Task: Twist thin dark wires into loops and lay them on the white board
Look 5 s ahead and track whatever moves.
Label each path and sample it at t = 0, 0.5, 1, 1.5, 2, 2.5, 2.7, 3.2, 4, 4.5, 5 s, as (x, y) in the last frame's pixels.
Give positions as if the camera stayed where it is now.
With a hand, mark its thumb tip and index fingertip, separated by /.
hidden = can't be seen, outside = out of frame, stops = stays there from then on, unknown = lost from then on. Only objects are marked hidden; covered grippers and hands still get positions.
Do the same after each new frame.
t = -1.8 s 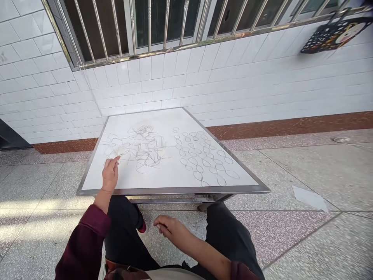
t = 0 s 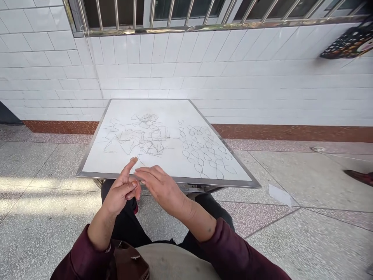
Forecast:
thin dark wire: (133, 174) (148, 190) (163, 197) (167, 198) (172, 192) (176, 196) (178, 192) (186, 188) (191, 194) (189, 199) (192, 196)
left hand: (137, 179)/(136, 159) (150, 191)/(147, 168) (164, 197)/(160, 177) (166, 202)/(163, 182) (149, 186)/(142, 168) (177, 200)/(171, 176) (178, 200)/(167, 172) (186, 196)/(162, 162) (184, 196)/(163, 161) (185, 196)/(198, 178) (185, 195)/(208, 181)
right hand: (144, 179)/(134, 176) (159, 192)/(152, 189) (169, 196)/(163, 197) (174, 198)/(170, 203) (183, 193)/(179, 198) (183, 196)/(180, 201) (183, 191)/(183, 199) (188, 184)/(188, 191) (191, 189)/(180, 184) (185, 200)/(181, 204) (190, 199)/(189, 195)

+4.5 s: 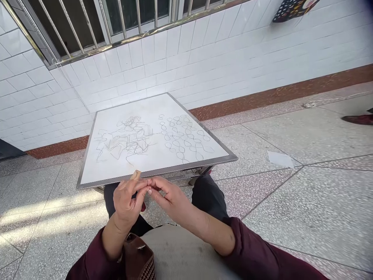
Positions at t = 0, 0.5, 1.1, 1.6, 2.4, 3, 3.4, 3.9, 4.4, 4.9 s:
thin dark wire: (148, 187) (150, 184) (149, 184) (147, 185) (151, 182) (152, 185) (151, 186) (154, 186) stops
left hand: (146, 185)/(140, 171) (148, 184)/(150, 171) (144, 181)/(146, 165) (143, 183)/(145, 164) (146, 183)/(141, 162) (146, 186)/(140, 160) (147, 188)/(146, 163) (151, 188)/(152, 166) (150, 189)/(158, 169) (152, 187)/(162, 168)
right hand: (149, 188)/(147, 193) (151, 186)/(152, 184) (152, 188)/(150, 185) (155, 185)/(149, 186) (162, 172)/(153, 171) (163, 181)/(149, 173) (163, 186)/(150, 185) (159, 185)/(151, 184) (158, 186)/(152, 188) (157, 185)/(155, 187)

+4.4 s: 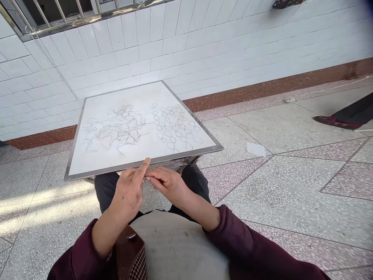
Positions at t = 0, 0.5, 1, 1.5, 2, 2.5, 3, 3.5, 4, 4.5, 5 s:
thin dark wire: (146, 177) (147, 175) (152, 168) (150, 165) (148, 167) (147, 172) (150, 171) (147, 174) (146, 175) (146, 175) (148, 179)
left hand: (141, 179)/(149, 159) (143, 177)/(153, 158) (149, 171)/(139, 150) (148, 168)/(143, 157) (146, 169)/(144, 161) (146, 170)/(141, 161) (149, 173)/(141, 159) (145, 175)/(140, 162) (143, 175)/(136, 163) (143, 176)/(139, 166) (146, 178)/(144, 170)
right hand: (148, 176)/(143, 178) (147, 174)/(146, 177) (156, 164)/(157, 168) (156, 163)/(156, 166) (152, 167)/(153, 170) (149, 171)/(150, 173) (150, 171)/(152, 173) (150, 174)/(147, 174) (149, 177)/(144, 173) (150, 180)/(143, 167) (154, 183)/(147, 172)

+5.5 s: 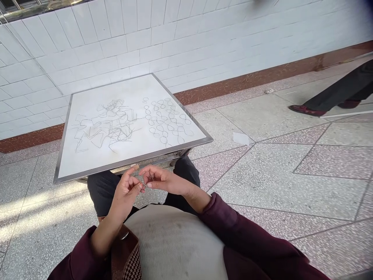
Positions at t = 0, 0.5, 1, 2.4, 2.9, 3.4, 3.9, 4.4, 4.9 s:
thin dark wire: (143, 180) (143, 186) (145, 194) (143, 185) (141, 184) (141, 185) (139, 187) (136, 183) (135, 183)
left hand: (142, 182)/(137, 166) (144, 188)/(138, 166) (150, 196)/(142, 170) (144, 185)/(136, 168) (143, 184)/(131, 165) (147, 191)/(134, 166) (147, 191)/(134, 167) (131, 180)/(120, 163) (133, 180)/(125, 165)
right hand: (148, 185)/(139, 176) (142, 182)/(141, 186) (142, 191)/(144, 194) (141, 181)/(139, 178) (139, 181)/(139, 178) (141, 177)/(139, 181) (137, 179)/(136, 184) (139, 180)/(141, 184) (139, 181)/(138, 185)

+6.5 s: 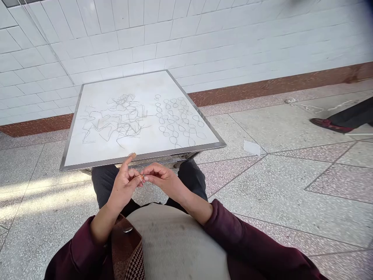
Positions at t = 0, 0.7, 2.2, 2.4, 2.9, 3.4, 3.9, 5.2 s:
thin dark wire: (143, 175) (145, 173) (148, 182) (148, 181) (148, 181) (149, 183) (150, 188) (149, 181)
left hand: (144, 175)/(134, 154) (147, 177)/(137, 158) (147, 182)/(143, 165) (147, 182)/(143, 165) (147, 183)/(142, 167) (151, 183)/(145, 168) (151, 186)/(146, 173) (150, 184)/(146, 172)
right hand: (144, 177)/(144, 175) (148, 172)/(149, 171) (148, 178)/(151, 179) (148, 178)/(150, 179) (148, 182)/(149, 181) (149, 185)/(149, 185) (151, 188)/(148, 187) (151, 182)/(150, 184)

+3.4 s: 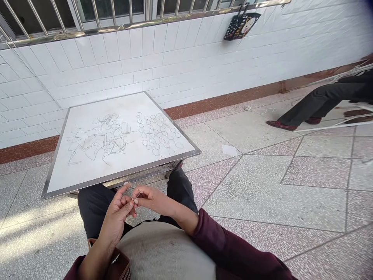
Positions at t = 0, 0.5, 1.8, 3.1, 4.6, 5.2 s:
left hand: (134, 198)/(130, 184) (134, 201)/(131, 189) (134, 200)/(131, 188) (134, 197)/(129, 187) (137, 202)/(126, 181) (139, 204)/(130, 182)
right hand: (133, 201)/(134, 201) (135, 204)/(133, 203) (135, 197)/(135, 199) (132, 202)/(134, 198) (137, 199)/(128, 193) (141, 198)/(131, 198)

